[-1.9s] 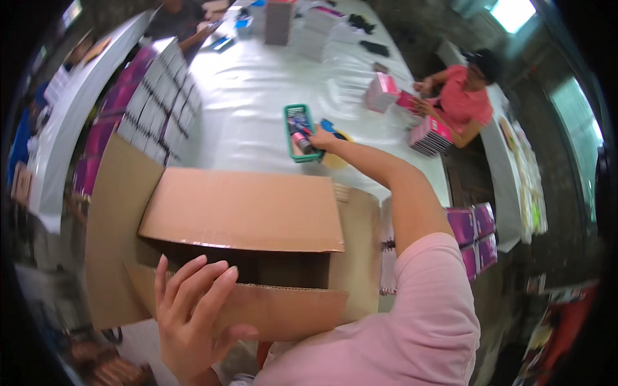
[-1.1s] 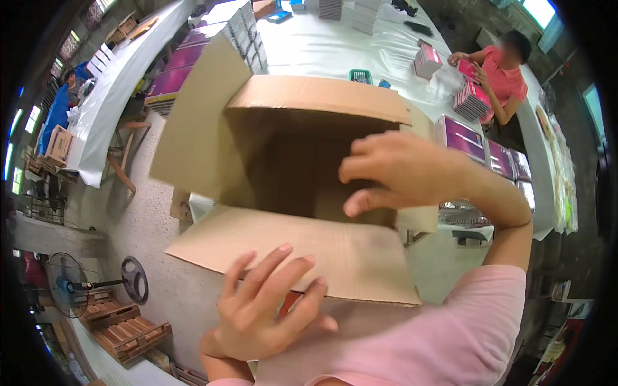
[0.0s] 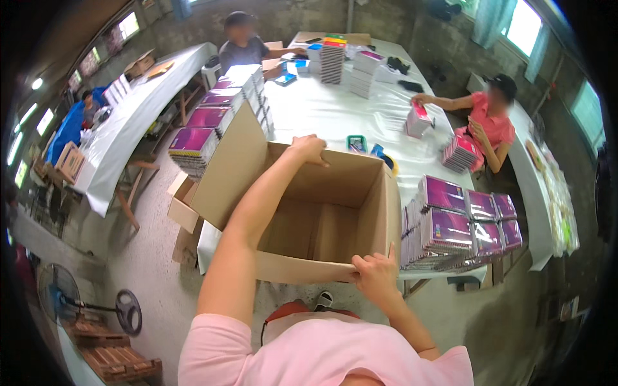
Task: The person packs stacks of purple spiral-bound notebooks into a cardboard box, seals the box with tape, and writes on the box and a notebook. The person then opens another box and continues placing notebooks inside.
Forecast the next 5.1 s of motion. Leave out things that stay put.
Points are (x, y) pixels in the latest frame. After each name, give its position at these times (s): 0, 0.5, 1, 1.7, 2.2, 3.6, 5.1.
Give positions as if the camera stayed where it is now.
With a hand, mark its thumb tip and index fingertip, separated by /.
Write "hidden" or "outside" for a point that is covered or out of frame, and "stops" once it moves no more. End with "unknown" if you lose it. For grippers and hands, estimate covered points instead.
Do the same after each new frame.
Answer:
cardboard box: (309, 207) (327, 204) (325, 196) (321, 205) stops
wrapped purple notebook pack: (444, 194) (444, 194) (444, 194) (444, 194) (441, 198) (277, 160) (321, 204)
left hand: (324, 168)/(320, 144) (277, 266)/(267, 216) (274, 246)/(265, 212) (336, 240)/(341, 182) (439, 198)/(431, 171) (233, 149)/(256, 146) (451, 205)/(451, 184)
right hand: (357, 271)/(360, 270) (366, 280)/(375, 279) (359, 258)/(364, 252) (448, 278)/(453, 268) (458, 251)/(440, 247) (305, 155)/(297, 167) (486, 264)/(483, 265)

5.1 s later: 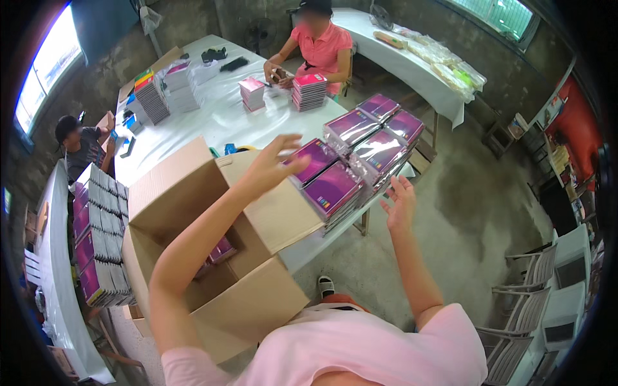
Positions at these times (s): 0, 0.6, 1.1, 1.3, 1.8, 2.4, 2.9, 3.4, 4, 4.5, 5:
wrapped purple notebook pack: (350, 128) (365, 128) (140, 183) (86, 265) (108, 290) (241, 276) (232, 276) stops
wrapped purple notebook pack: (380, 152) (380, 160) (347, 148) (205, 233) (208, 292) stops
wrapped purple notebook pack: (379, 106) (379, 106) (379, 106) (379, 106) (379, 106) (379, 106) (379, 106) (378, 115) (261, 87) (124, 279) (135, 276)
wrapped purple notebook pack: (404, 125) (404, 125) (404, 125) (404, 125) (404, 125) (404, 125) (404, 125) (403, 136) (451, 132) (195, 222) (248, 221)
left hand: (304, 164)/(294, 140) (347, 148)/(351, 119) (109, 219)/(128, 191) (85, 306)/(84, 284) (126, 308)/(114, 283) (146, 302)/(132, 277) (253, 177)/(243, 141) (378, 112)/(359, 105) (218, 98)/(251, 90) (119, 296)/(121, 278) (122, 296)/(128, 276)
right hand: (394, 176)/(393, 176) (386, 161)/(393, 161) (370, 145)/(343, 132) (199, 217)/(211, 225) (158, 258)/(174, 263) (235, 274)/(240, 263) (386, 162)/(385, 152) (403, 134)/(415, 145) (453, 135)/(441, 112) (190, 215)/(172, 201) (256, 241)/(234, 219)

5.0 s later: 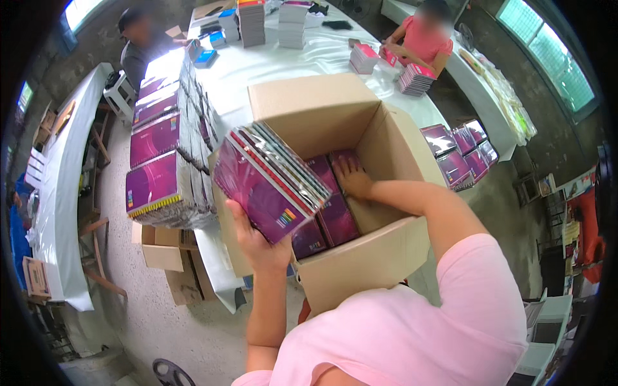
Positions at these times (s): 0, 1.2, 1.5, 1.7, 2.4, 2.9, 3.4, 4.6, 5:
wrapped purple notebook pack: (270, 181) (364, 211) (366, 209) (366, 207) hidden hidden hidden hidden (365, 205)
stack of purple notebook packs: hidden hidden hidden hidden (496, 131) (463, 130) (466, 134) (484, 93) (247, 127)
stack of purple notebook packs: hidden hidden hidden hidden (489, 152) (476, 154) (483, 156) (506, 171) (467, 137)
left hand: (225, 206)/(248, 181) (343, 269)/(337, 252) (344, 269)/(336, 254) (347, 268)/(336, 252) (475, 136)/(459, 118) (466, 123)/(450, 129) (470, 127)/(462, 135) (471, 64)/(474, 62) (197, 235)/(186, 169)
right hand: (347, 191)/(337, 163) (371, 229)/(347, 189) (374, 226)/(349, 193) (373, 218)/(346, 199) (488, 185)/(479, 185) (482, 154)/(470, 160) (489, 155)/(477, 156) (508, 174)/(502, 158) (489, 127)/(465, 118)

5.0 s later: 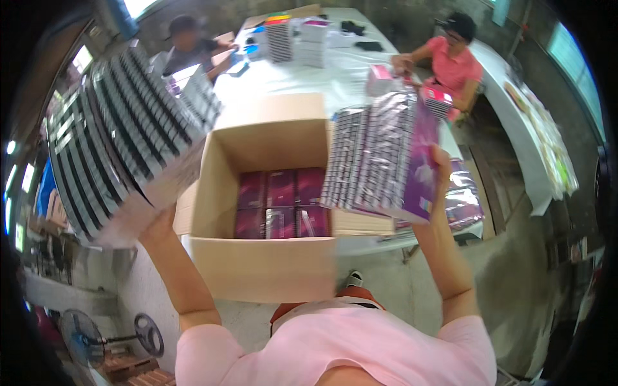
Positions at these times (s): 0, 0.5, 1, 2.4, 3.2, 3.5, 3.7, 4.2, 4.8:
stack of purple notebook packs: (130, 145) (114, 248) (252, 162) (273, 172) stops
stack of purple notebook packs: (381, 159) (241, 179) stops
stack of purple notebook packs: hidden hidden hidden (460, 172) (438, 191) (452, 192) (467, 162) (155, 130) (126, 212)
stack of purple notebook packs: hidden hidden hidden (447, 209) (453, 224) (466, 230) (486, 227) (348, 171) (235, 218)
left hand: (119, 188)/(134, 160) (108, 268)/(115, 248) (202, 157)/(205, 139) (441, 179)/(434, 148) (456, 182)/(443, 190) (467, 179)/(462, 186) (470, 143)/(475, 154) (103, 184)/(122, 138) (97, 231)/(103, 209)
right hand: (434, 149)/(399, 137) (241, 163)/(254, 169) (267, 153)/(267, 147) (465, 233)/(456, 236) (466, 226)/(454, 222) (476, 234)/(467, 225) (505, 248)/(496, 228) (391, 159)/(362, 157) (234, 206)/(255, 198)

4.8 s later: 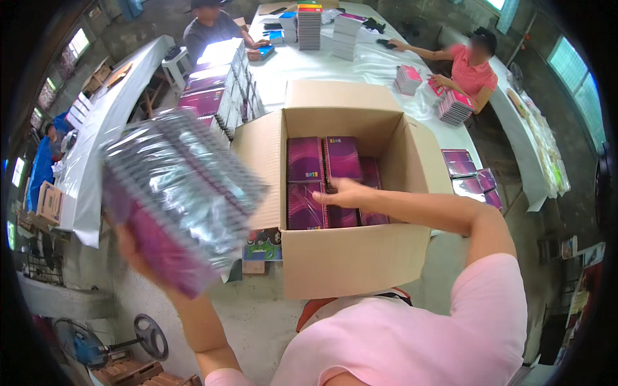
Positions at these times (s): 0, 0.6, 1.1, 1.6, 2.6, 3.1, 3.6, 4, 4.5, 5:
stack of purple notebook packs: (183, 198) (358, 205) (350, 206) (345, 203) stops
stack of purple notebook packs: (484, 178) (484, 178) (484, 178) (484, 178) (490, 195) (504, 164) (262, 214) (171, 232) (369, 112) (371, 145)
stack of purple notebook packs: (487, 203) (487, 203) (487, 203) (487, 203) (494, 218) (522, 206) (492, 165) (311, 146) (298, 140) (298, 140)
left hand: (141, 229)/(146, 194) (254, 177)/(237, 141) (322, 279)/(313, 195) (507, 240)/(502, 215) (496, 193)/(486, 194) (495, 158)/(493, 150) (287, 256)/(277, 242) (191, 272)/(143, 252) (363, 110)/(349, 97) (359, 135)/(348, 133)
right hand: (315, 192)/(323, 184) (358, 195)/(354, 203) (356, 176)/(353, 172) (493, 220)/(483, 224) (494, 221)/(489, 217) (526, 216)/(520, 198) (516, 172)/(492, 150) (323, 125)/(315, 136) (377, 113)/(371, 102) (373, 139)/(379, 138)

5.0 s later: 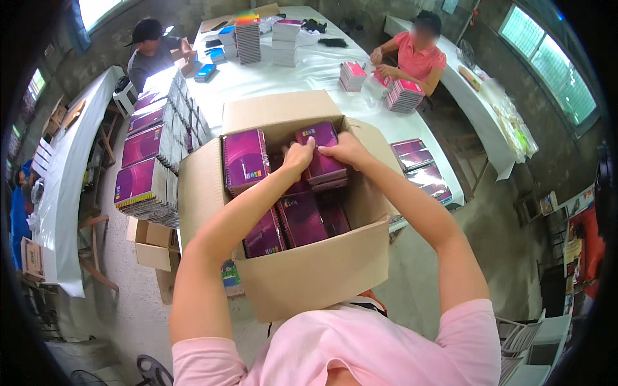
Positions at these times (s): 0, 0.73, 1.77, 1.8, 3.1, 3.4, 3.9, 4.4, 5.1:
stack of purple notebook packs: (321, 152) (321, 167) hidden hidden (323, 161) stops
stack of purple notebook packs: hidden hidden (439, 192) (438, 192) (339, 195) (336, 203) (347, 201) stops
wrapped purple notebook pack: (424, 167) (424, 167) (424, 167) (424, 167) (424, 167) (424, 167) (424, 167) (421, 173) (471, 127)
wrapped purple notebook pack: hidden hidden hidden hidden hidden hidden hidden (421, 185) (439, 152)
left hand: (307, 145)/(296, 144) (329, 180)/(329, 153) (437, 196)/(418, 192) (437, 195)/(419, 193) (326, 193)/(311, 160) (337, 227)/(349, 193) (456, 238)/(454, 229) (426, 186)/(403, 185) (436, 167)/(414, 148)
right hand: (320, 148)/(327, 145) (481, 205)/(485, 195) (444, 187)/(439, 187) (443, 188)/(438, 188) (346, 185)/(341, 156) (438, 154)/(440, 129) (444, 176)/(442, 158) (422, 171)/(409, 170) (489, 131)/(472, 117)

